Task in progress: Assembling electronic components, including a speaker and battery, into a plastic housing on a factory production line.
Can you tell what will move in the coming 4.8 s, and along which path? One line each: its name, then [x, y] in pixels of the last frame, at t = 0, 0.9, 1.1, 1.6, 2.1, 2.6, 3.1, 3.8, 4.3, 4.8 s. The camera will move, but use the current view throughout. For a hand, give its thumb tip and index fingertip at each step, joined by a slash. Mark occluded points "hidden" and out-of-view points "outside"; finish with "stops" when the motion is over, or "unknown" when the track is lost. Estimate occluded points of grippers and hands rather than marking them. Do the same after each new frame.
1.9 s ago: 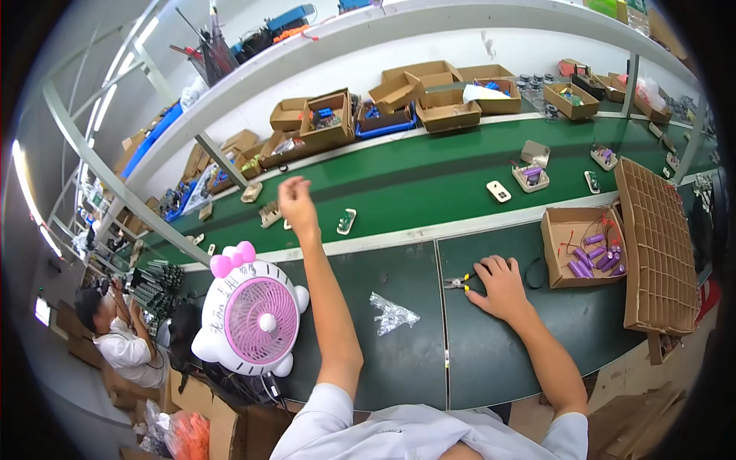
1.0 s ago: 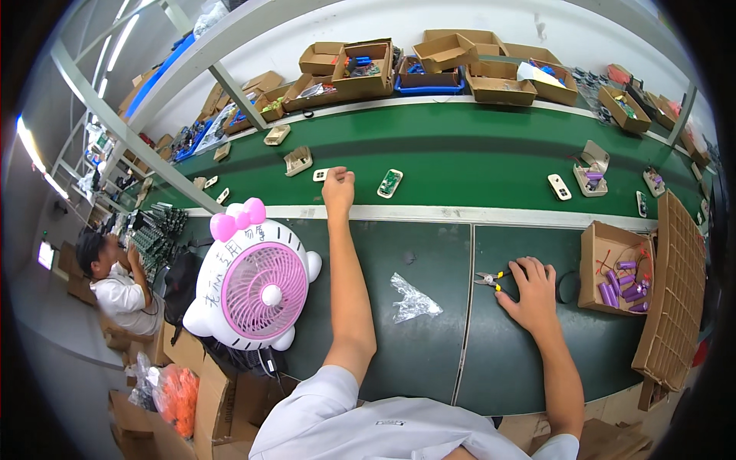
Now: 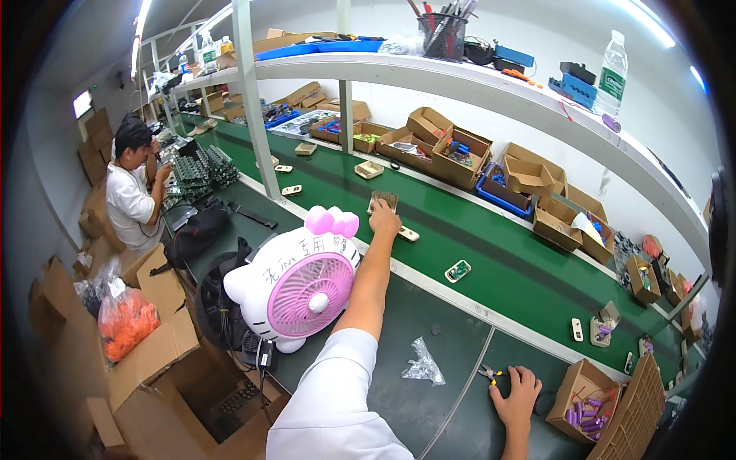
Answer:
beige plastic speaker housing: [383, 204] [429, 214] [508, 272] [504, 386] [496, 414] [487, 406] [495, 397] [481, 392] [475, 393] [470, 396]
round black speaker with wire: hidden hidden hidden hidden hidden hidden hidden [497, 443] [502, 426] [512, 447]
left hand: [394, 218]/[377, 199] [440, 218]/[420, 203] [495, 289]/[490, 263] [459, 391]/[477, 377] [437, 404]/[475, 380] [423, 410]/[465, 384] [439, 413]/[483, 388] [446, 412]/[484, 387] [445, 417]/[480, 393] [451, 421]/[485, 394]
right hand: [491, 391]/[511, 371] [495, 393]/[515, 372] [498, 395]/[519, 373] [488, 388]/[510, 368] [637, 435]/[638, 433] unknown

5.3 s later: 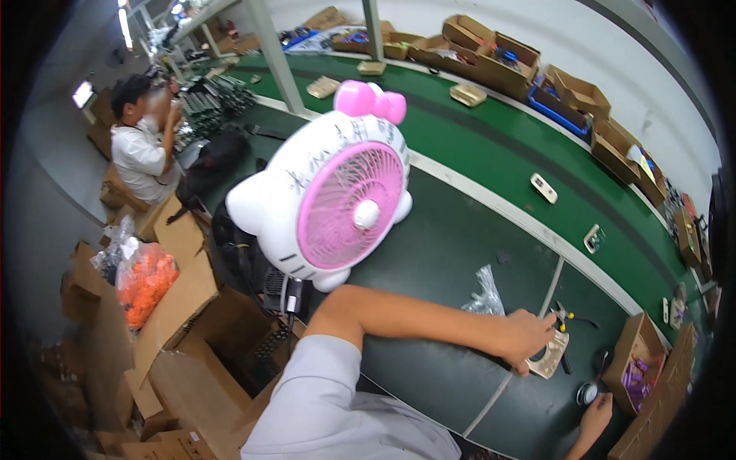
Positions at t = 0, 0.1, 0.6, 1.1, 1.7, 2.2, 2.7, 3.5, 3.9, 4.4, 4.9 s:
beige plastic speaker housing: [547, 352] [551, 352] [538, 354] [541, 343] [539, 344] [536, 346] [537, 348] [528, 349] [531, 348] [532, 344] [539, 348]
round black speaker with wire: [588, 393] [592, 396] [583, 386] [546, 357] [542, 350] [539, 351] [539, 353] [534, 347] stops
black ring band: [603, 360] [603, 360] [573, 359] [521, 276] stops
left hand: [515, 375]/[542, 333] [523, 377]/[540, 334] [505, 368]/[540, 336] [507, 373]/[539, 331] [511, 368]/[538, 332] [510, 370]/[529, 339] [510, 368]/[527, 339] [510, 364]/[529, 338] [510, 363]/[530, 337] [510, 363]/[539, 332] [509, 364]/[535, 332]
right hand: [601, 394]/[599, 397] [601, 405]/[610, 398] [571, 393]/[594, 378] [530, 368]/[562, 349] [532, 369]/[558, 343] [537, 368]/[548, 341] [542, 370]/[554, 349] [540, 359]/[546, 344] [539, 364]/[548, 348] [522, 375]/[540, 351] [635, 356]/[637, 356]

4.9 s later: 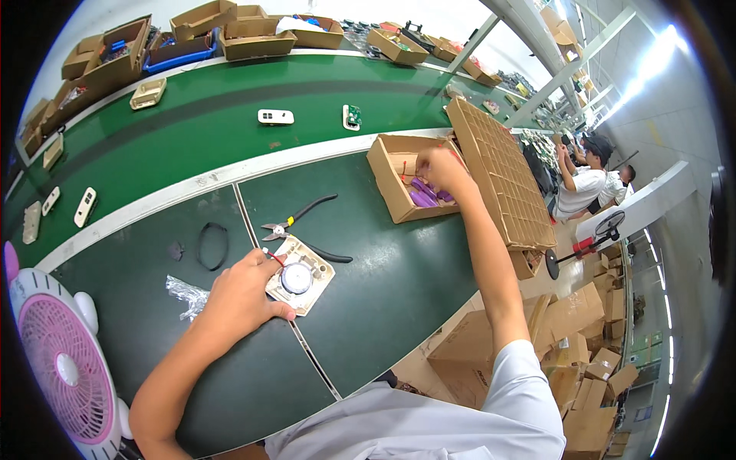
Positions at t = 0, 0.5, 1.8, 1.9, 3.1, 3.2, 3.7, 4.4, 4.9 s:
beige plastic speaker housing: [300, 276] [291, 278] [308, 275] [307, 275] [295, 287] [295, 289] [277, 293] [238, 178] [228, 126]
beige plastic speaker housing: [31, 222] [31, 222] [31, 222] [31, 222] [31, 222] [31, 222] [31, 222] [31, 222] [52, 211]
round black speaker with wire: [297, 277] [289, 279] [303, 277] [302, 278] [293, 288] [292, 289] [281, 292] [237, 181] [236, 127]
purple battery with wires: hidden [412, 191] [324, 261] [323, 262] [291, 282] [290, 288] [277, 292] [233, 172] [226, 119]
left hand: [293, 318]/[281, 268] [289, 321]/[275, 266] [294, 315]/[284, 268] [294, 315]/[283, 269] [294, 294]/[273, 272] [296, 294]/[276, 273] [272, 283]/[254, 265] [251, 206]/[238, 148] [84, 168]/[70, 173]
right hand: [419, 169]/[422, 166] [412, 192]/[409, 186] [319, 270]/[305, 261] [316, 272]/[302, 264] [316, 267]/[286, 261] [314, 272]/[282, 264] [334, 235]/[317, 235] [334, 229]/[324, 225] [323, 233]/[316, 226]

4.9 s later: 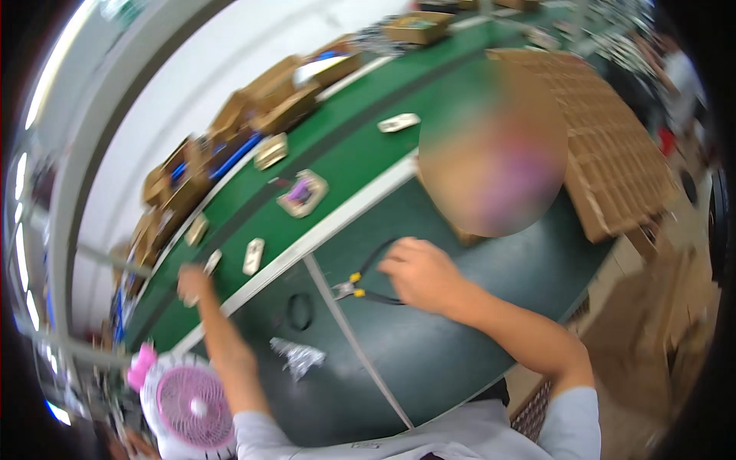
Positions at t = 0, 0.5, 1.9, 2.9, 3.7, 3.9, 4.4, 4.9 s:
beige plastic speaker housing: [191, 292] [356, 254] [436, 351] [428, 355] [430, 349] [437, 348] [439, 346] [442, 345]
round black speaker with wire: hidden hidden [561, 18] [519, 284] [453, 350] [443, 356] [441, 349] [442, 349]
left hand: [207, 259]/[197, 265] [326, 273]/[331, 263] [412, 372]/[411, 353] [408, 382]/[414, 362] [421, 372]/[429, 318] [423, 373]/[432, 325] stops
right hand: [400, 274]/[392, 269] [496, 202]/[486, 190] [576, 21]/[559, 16] [509, 275]/[537, 235] [458, 361]/[457, 330] [450, 371]/[439, 345] [444, 364]/[444, 335] [453, 372]/[446, 353]

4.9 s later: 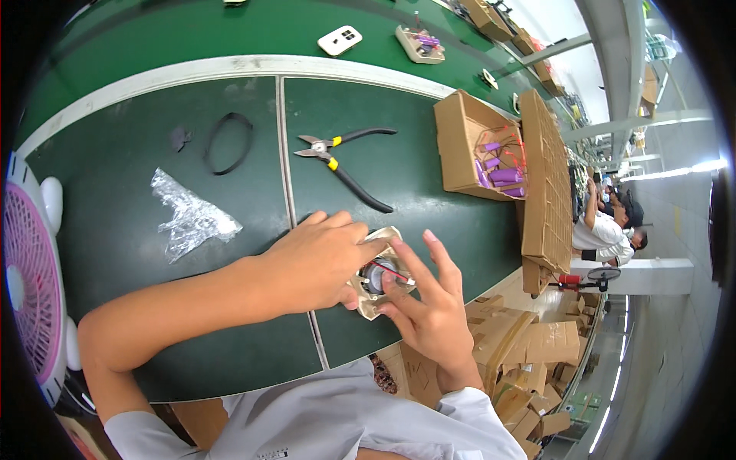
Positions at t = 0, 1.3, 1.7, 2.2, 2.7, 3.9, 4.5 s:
purple battery with wires: hidden [511, 170] [447, 215] [424, 233] [394, 255] [354, 268] [338, 24]
left hand: [347, 303]/[386, 243] [337, 303]/[368, 244] [345, 305]/[375, 242] [416, 331]/[412, 280] [419, 320]/[436, 250] [352, 288]/[347, 286] [336, 240]/[289, 238]
right hand: [386, 308]/[389, 283] [542, 153]/[530, 163] [507, 193]/[486, 205] [456, 343]/[398, 288] [497, 354]/[453, 268] [399, 256]/[399, 253] [420, 241]/[440, 221]

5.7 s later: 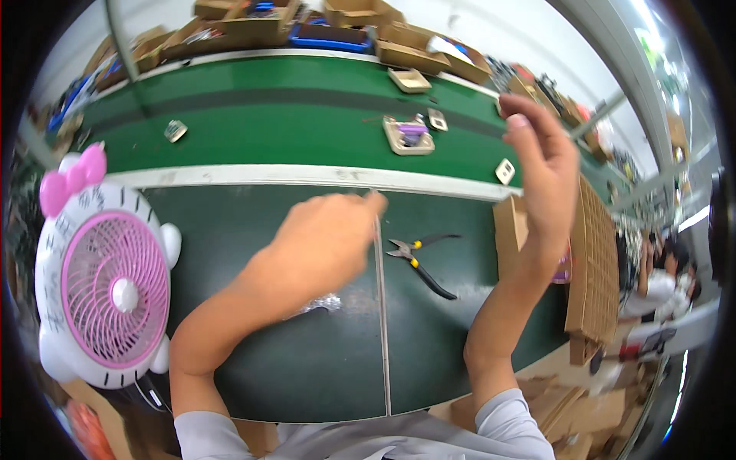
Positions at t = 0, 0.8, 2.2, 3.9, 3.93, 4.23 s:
black ring band: hidden [331, 231] [397, 215] [483, 237] stops
yellow and black cutting pliers: [415, 253] [415, 253] [415, 253] [416, 270] [416, 269] [425, 265]
left hand: [370, 237]/[365, 217] [340, 238]/[335, 208] [385, 218]/[389, 205] [368, 262]/[370, 230] [371, 263]/[374, 230] [376, 263]/[376, 239]
right hand: [508, 120]/[504, 104] [408, 281]/[428, 236] [410, 277]/[427, 238] [428, 288]/[433, 265] [428, 288]/[433, 265] [436, 282]/[437, 262]

